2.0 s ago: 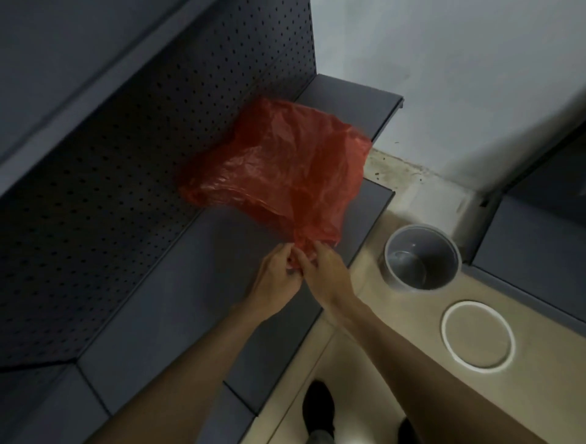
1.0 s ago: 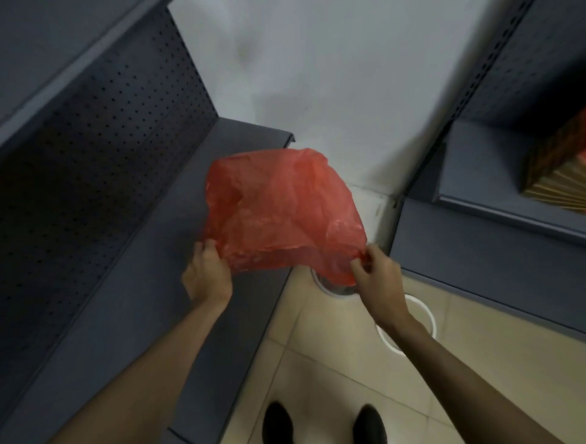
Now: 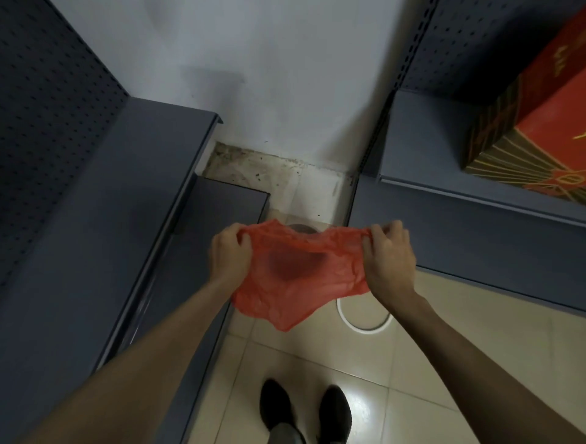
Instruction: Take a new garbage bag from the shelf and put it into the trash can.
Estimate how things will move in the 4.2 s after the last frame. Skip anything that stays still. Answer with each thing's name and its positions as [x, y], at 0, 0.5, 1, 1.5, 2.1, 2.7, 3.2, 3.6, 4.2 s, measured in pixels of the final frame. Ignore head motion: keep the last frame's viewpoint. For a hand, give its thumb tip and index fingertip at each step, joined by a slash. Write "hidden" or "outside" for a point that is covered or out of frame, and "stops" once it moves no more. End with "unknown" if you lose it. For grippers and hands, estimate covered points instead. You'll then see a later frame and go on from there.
red plastic garbage bag: [300, 269] [298, 259] [302, 248] [294, 252] [293, 261] [291, 270] [294, 269] [296, 265] [292, 261]
left hand: [242, 233]/[249, 232] [259, 225]/[263, 224] [266, 220]/[269, 219] [260, 223]/[257, 223] [271, 240]/[267, 244] [274, 256]/[277, 256] [284, 268]/[283, 262] [286, 267]/[285, 256] [285, 273]/[286, 239]
right hand: [370, 234]/[373, 238] [345, 214]/[345, 226] [339, 216]/[337, 221] [321, 225]/[317, 229] [318, 233]/[319, 237] [334, 234]/[332, 230] [340, 236]/[334, 229] [344, 239]/[337, 228] [304, 267]/[307, 242]

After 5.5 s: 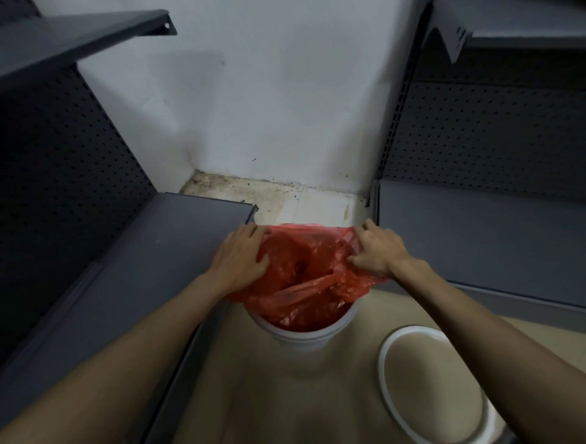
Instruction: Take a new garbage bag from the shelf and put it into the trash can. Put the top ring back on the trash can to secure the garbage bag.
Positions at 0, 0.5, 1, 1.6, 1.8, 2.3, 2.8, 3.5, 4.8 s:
red plastic garbage bag: [302, 273] [304, 276] [304, 276] [301, 278] [302, 284] stops
left hand: [268, 254]/[270, 230] [287, 255]/[279, 230] [287, 266]/[265, 233] [283, 329]/[256, 256] [283, 345]/[250, 263] [289, 343]/[236, 267] [271, 341]/[253, 257] [287, 320]/[269, 269] [443, 334]/[428, 319]
right hand: [345, 254]/[355, 239] [343, 251]/[351, 259] [339, 261]/[352, 272] [338, 309]/[341, 253] [340, 327]/[348, 260] [337, 333]/[358, 261] [375, 314]/[366, 280] [316, 307]/[332, 271] [500, 371]/[520, 374]

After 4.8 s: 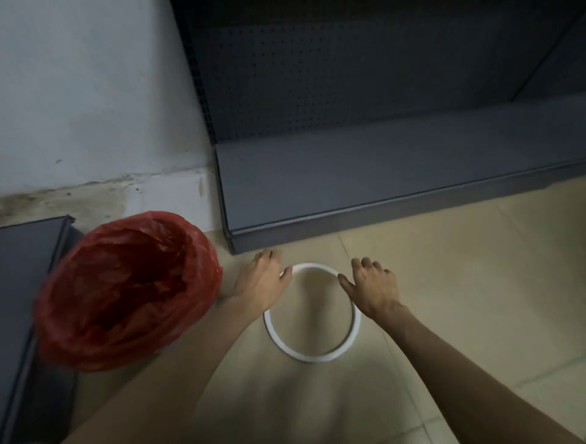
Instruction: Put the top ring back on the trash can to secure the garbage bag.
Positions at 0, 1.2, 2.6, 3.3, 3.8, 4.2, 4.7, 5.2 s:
white plastic trash can ring: [312, 312] [328, 270] [128, 282] [131, 281] [133, 283] [132, 284] [134, 283] [122, 289]
left hand: [290, 265]/[278, 258] [275, 261]/[268, 255] [48, 309]/[29, 280] [58, 310]/[36, 281] [66, 310]/[35, 283] [67, 310]/[36, 283] [62, 310]/[39, 283] [108, 339]/[39, 289]
right hand: [340, 273]/[355, 268] [386, 262]/[385, 259] [184, 239]/[173, 220] [185, 244]/[171, 216] [192, 251]/[174, 213] [182, 254]/[172, 214] [181, 252]/[167, 214] [150, 301]/[171, 222]

